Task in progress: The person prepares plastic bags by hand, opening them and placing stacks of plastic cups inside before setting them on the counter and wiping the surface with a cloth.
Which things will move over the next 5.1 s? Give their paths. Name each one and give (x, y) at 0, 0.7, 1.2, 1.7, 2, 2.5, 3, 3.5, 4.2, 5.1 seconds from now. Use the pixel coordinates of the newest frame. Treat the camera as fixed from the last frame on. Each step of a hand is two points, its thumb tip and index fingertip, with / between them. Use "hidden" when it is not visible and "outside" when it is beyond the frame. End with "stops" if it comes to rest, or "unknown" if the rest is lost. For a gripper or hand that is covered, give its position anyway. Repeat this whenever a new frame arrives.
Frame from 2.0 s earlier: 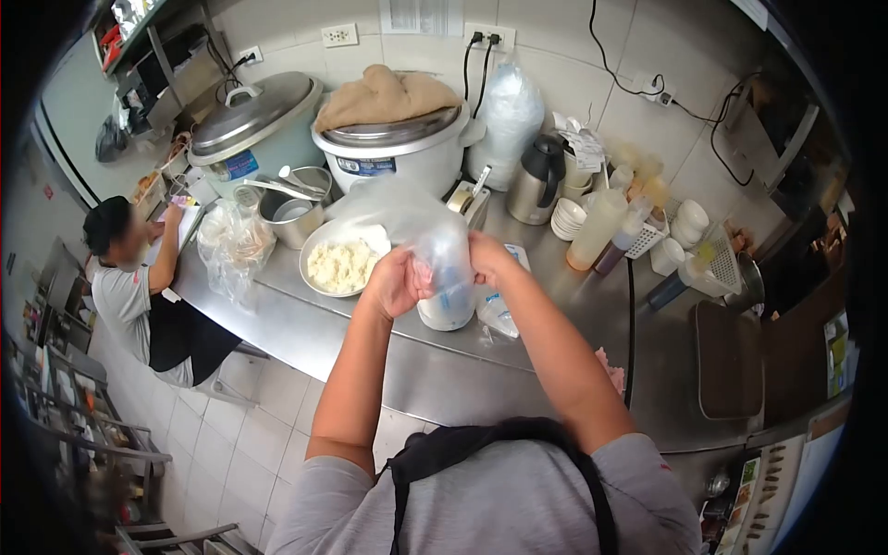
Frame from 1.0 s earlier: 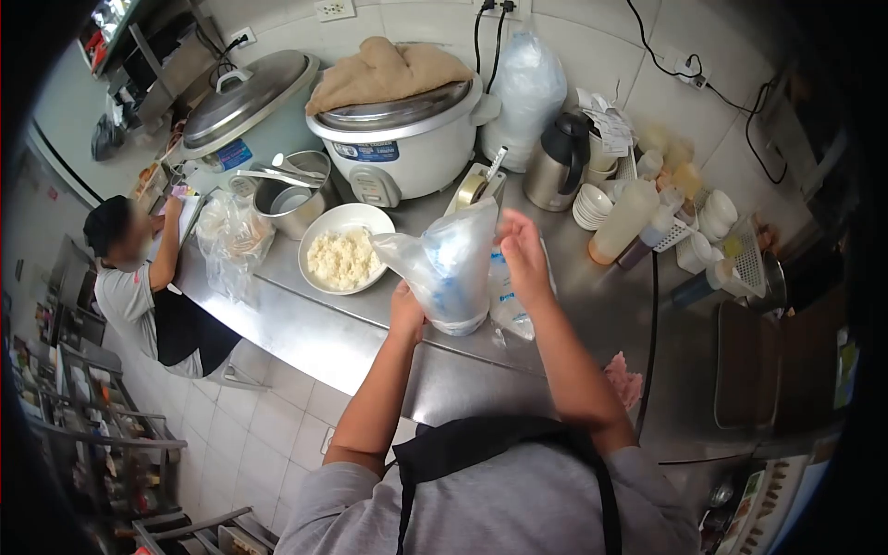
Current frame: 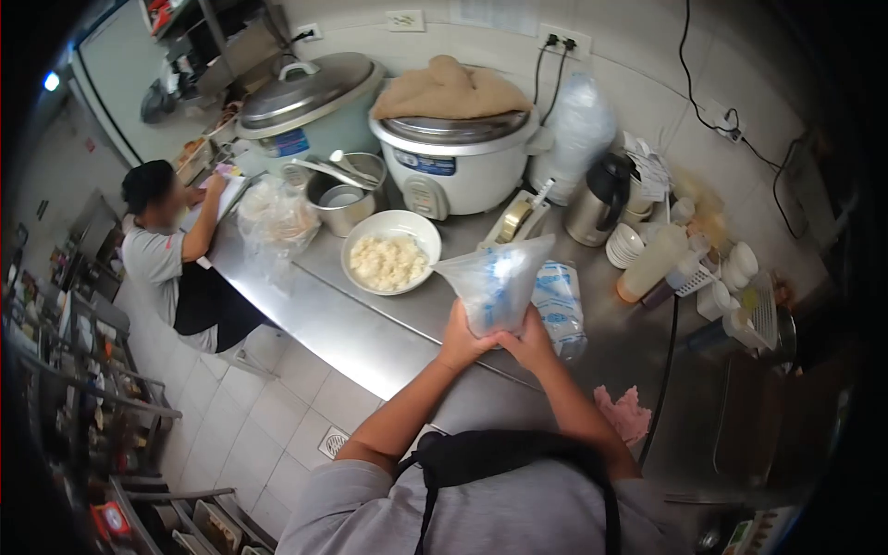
clear plastic bag: hidden hidden hidden hidden (512, 379) (529, 369) (498, 377) (499, 392) (513, 389) (508, 392)
left hand: (503, 335)/(477, 293) (449, 545)/(537, 524) outside (552, 376)/(556, 346) (544, 369)/(548, 342) (537, 391)/(549, 382) (509, 396)/(517, 385) (505, 394)/(511, 385) (525, 380)/(519, 374) (507, 397)/(510, 390)
right hand: (503, 336)/(521, 298) (556, 378)/(563, 362) (547, 352)/(552, 347) (556, 363)/(557, 365) (518, 414)/(521, 411) (535, 414)/(536, 408) (529, 415)/(530, 402) (522, 417)/(526, 388) (551, 410)/(559, 377) (521, 422)/(531, 398)

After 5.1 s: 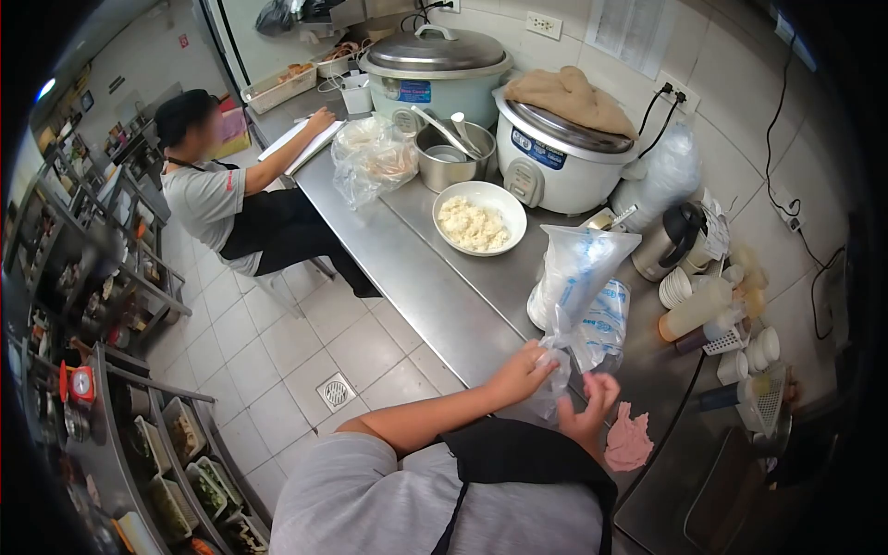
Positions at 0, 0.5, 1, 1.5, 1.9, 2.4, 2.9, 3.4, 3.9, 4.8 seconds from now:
clear plastic bag: (558, 368) (640, 402) (601, 337) (561, 338) (498, 358) (519, 373) (521, 366) (498, 350) (502, 313) (532, 341)
left hand: (557, 371)/(559, 367) (595, 369)/(604, 334) (595, 361)/(598, 355) (561, 381)/(564, 363) (500, 376)/(494, 338) (504, 398)/(520, 362) (506, 380)/(532, 379) (490, 365)/(517, 361) (507, 350)/(501, 337) (529, 330)/(523, 335)
right hand: (562, 398)/(582, 375) (635, 411)/(636, 405) (600, 345)/(588, 342) (604, 309)/(593, 311) (606, 328)/(612, 329) (552, 374)/(556, 348) (558, 367)/(546, 367) (530, 377)/(526, 374) (547, 360)/(551, 362) (541, 366)/(545, 355)

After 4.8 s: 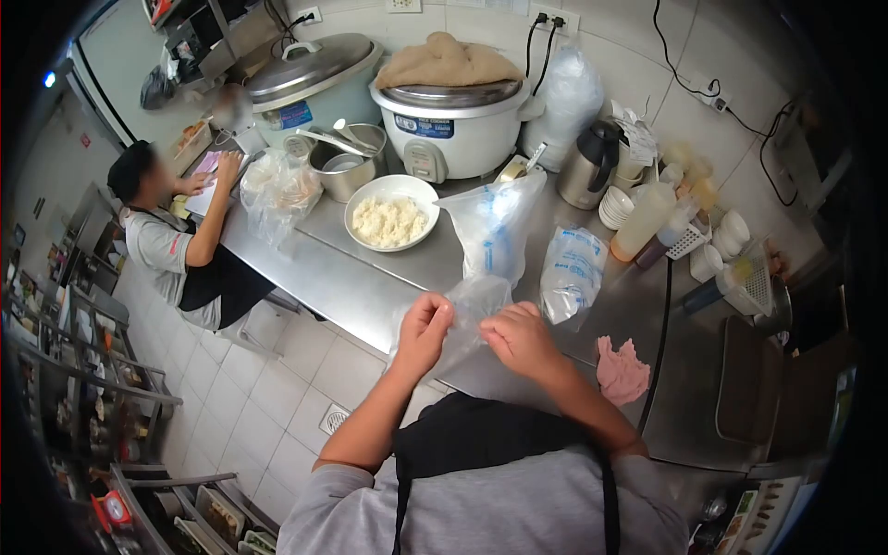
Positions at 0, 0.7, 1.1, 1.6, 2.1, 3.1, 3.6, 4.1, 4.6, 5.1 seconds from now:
clear plastic bag: (493, 222) (493, 222) (493, 222) (493, 222) (493, 222) (499, 235) (501, 238) (499, 244) (507, 244) (511, 238)
clear plastic bag: (465, 319) (495, 195) (486, 223) (496, 244) (489, 238) (498, 245) (504, 244) (500, 248) (507, 247) (514, 234)
left hand: (456, 310)/(452, 316) (462, 179)/(483, 178) (470, 232)/(483, 230) (467, 244)/(475, 240) (472, 255)/(475, 251) (466, 247)/(472, 246) (456, 235)/(468, 242) (460, 226)/(471, 234) (472, 256)/(467, 254) (461, 283)/(459, 280)
right hand: (484, 340)/(484, 327) (526, 174)/(519, 180) (520, 223)/(510, 232) (517, 243)/(509, 249) (526, 256)/(523, 254) (484, 199)/(496, 191) (481, 210)/(491, 190) (488, 209)/(492, 199) (500, 223)/(506, 185) (602, 364)/(606, 351)

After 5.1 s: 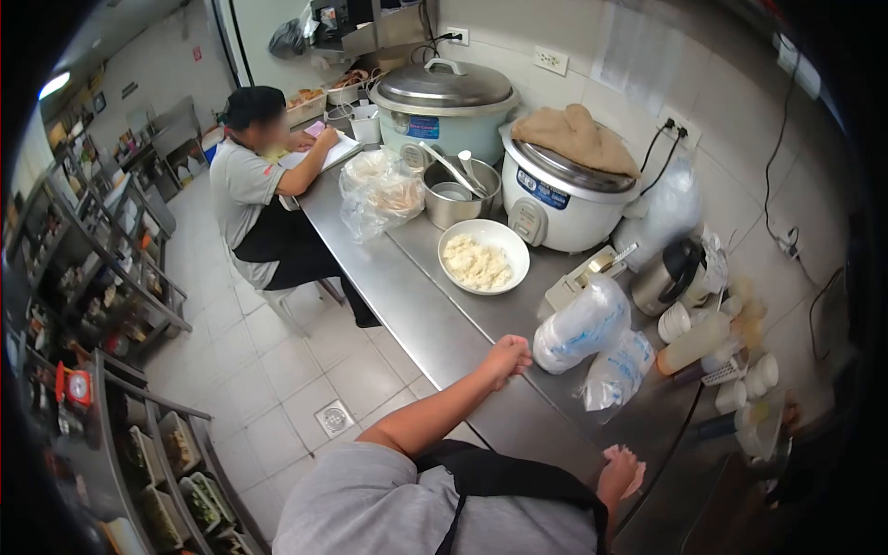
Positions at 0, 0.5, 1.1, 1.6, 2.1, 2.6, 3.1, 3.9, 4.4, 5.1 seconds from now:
clear plastic bag: hidden hidden hidden hidden hidden hidden (540, 420) (502, 397) (483, 381) (434, 431)
blue-printed pack of plastic bags: (617, 370) (617, 370) (613, 374) (616, 370) (604, 386) (583, 398) (576, 400) (618, 389) stops
pink cloth: (629, 472) (613, 454) (614, 460) (615, 466) (615, 466) (615, 466) (615, 466) (615, 466) (598, 467) (602, 479)
left hand: (528, 346)/(526, 343) (522, 400)/(523, 400) (508, 431)/(507, 427) (521, 449)/(521, 443) (554, 438)/(555, 434) (551, 425)/(544, 429) (539, 419)/(531, 421) (462, 350)/(462, 351) (445, 346)/(444, 343) (465, 391)/(464, 393)
right hand: (613, 459)/(621, 449) (599, 434)/(603, 433) (603, 398)/(608, 391) (601, 392)/(602, 387) (593, 412)/(595, 410) (547, 426)/(555, 404) (555, 421)/(555, 405) (607, 401)/(612, 389) (596, 455)/(608, 444) (476, 419)/(482, 417)

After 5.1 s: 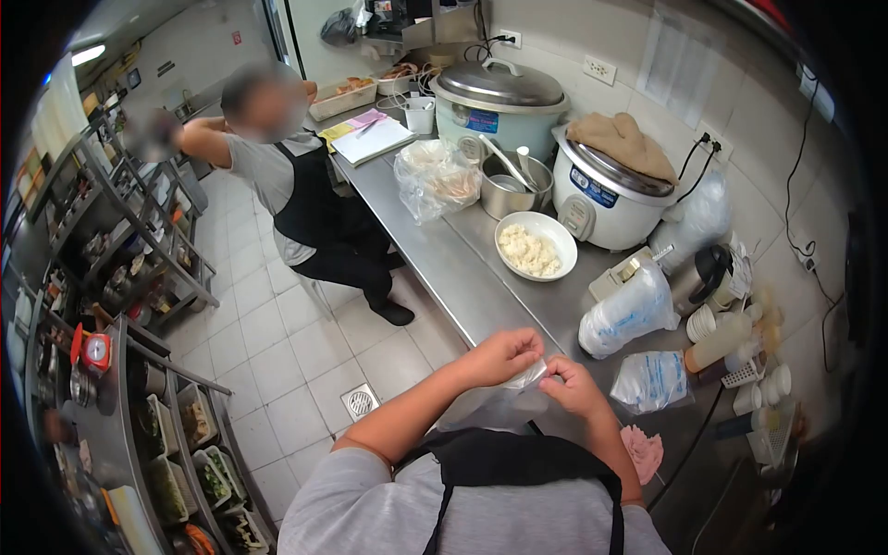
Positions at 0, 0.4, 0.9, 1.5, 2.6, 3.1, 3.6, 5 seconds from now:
clear plastic bag: (502, 395) (523, 365) (537, 350) (531, 373) (533, 379) (496, 381) (495, 380) hidden
left hand: (537, 355)/(535, 357) (527, 340)/(518, 331) (572, 379)/(563, 383) (573, 381)/(562, 384) (580, 390)/(567, 393) (551, 382)/(542, 386) (552, 382)/(542, 385) unknown
right hand: (541, 385)/(545, 384) (558, 368)/(558, 370) (558, 391)/(559, 387) (612, 411)/(615, 383) (660, 443)/(670, 433) (619, 439)/(626, 441) (632, 421)/(635, 412) (755, 271)/(743, 196)

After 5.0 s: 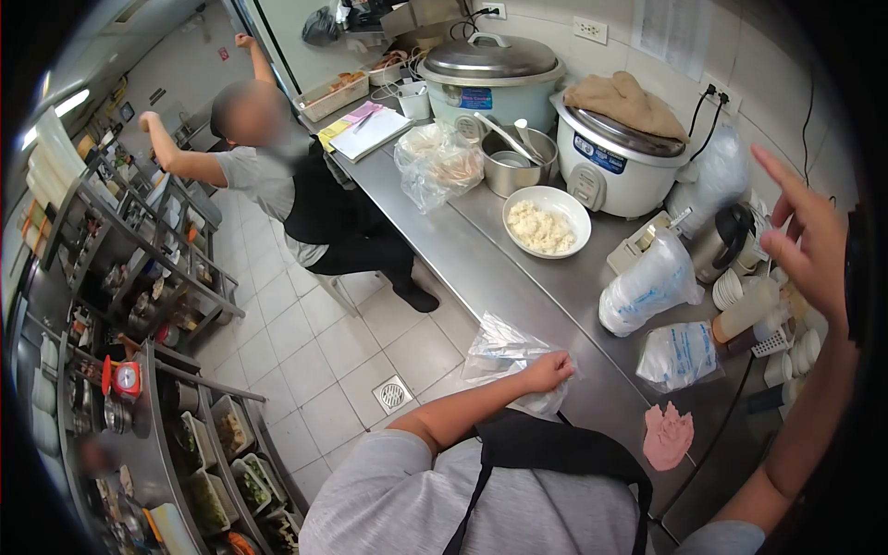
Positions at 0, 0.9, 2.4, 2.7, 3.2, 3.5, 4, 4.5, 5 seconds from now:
clear plastic bag: hidden (535, 376) (549, 359) (550, 366) (551, 366) (574, 390) (611, 377) (663, 378) (645, 351)
right hand: (781, 244)/(761, 153) (596, 393)/(602, 389) (589, 369)/(604, 347) (569, 387)/(571, 365) (610, 372)/(598, 368) (603, 384)/(599, 385) (647, 365)/(640, 360) (740, 351)/(724, 356) (706, 304)/(694, 296)

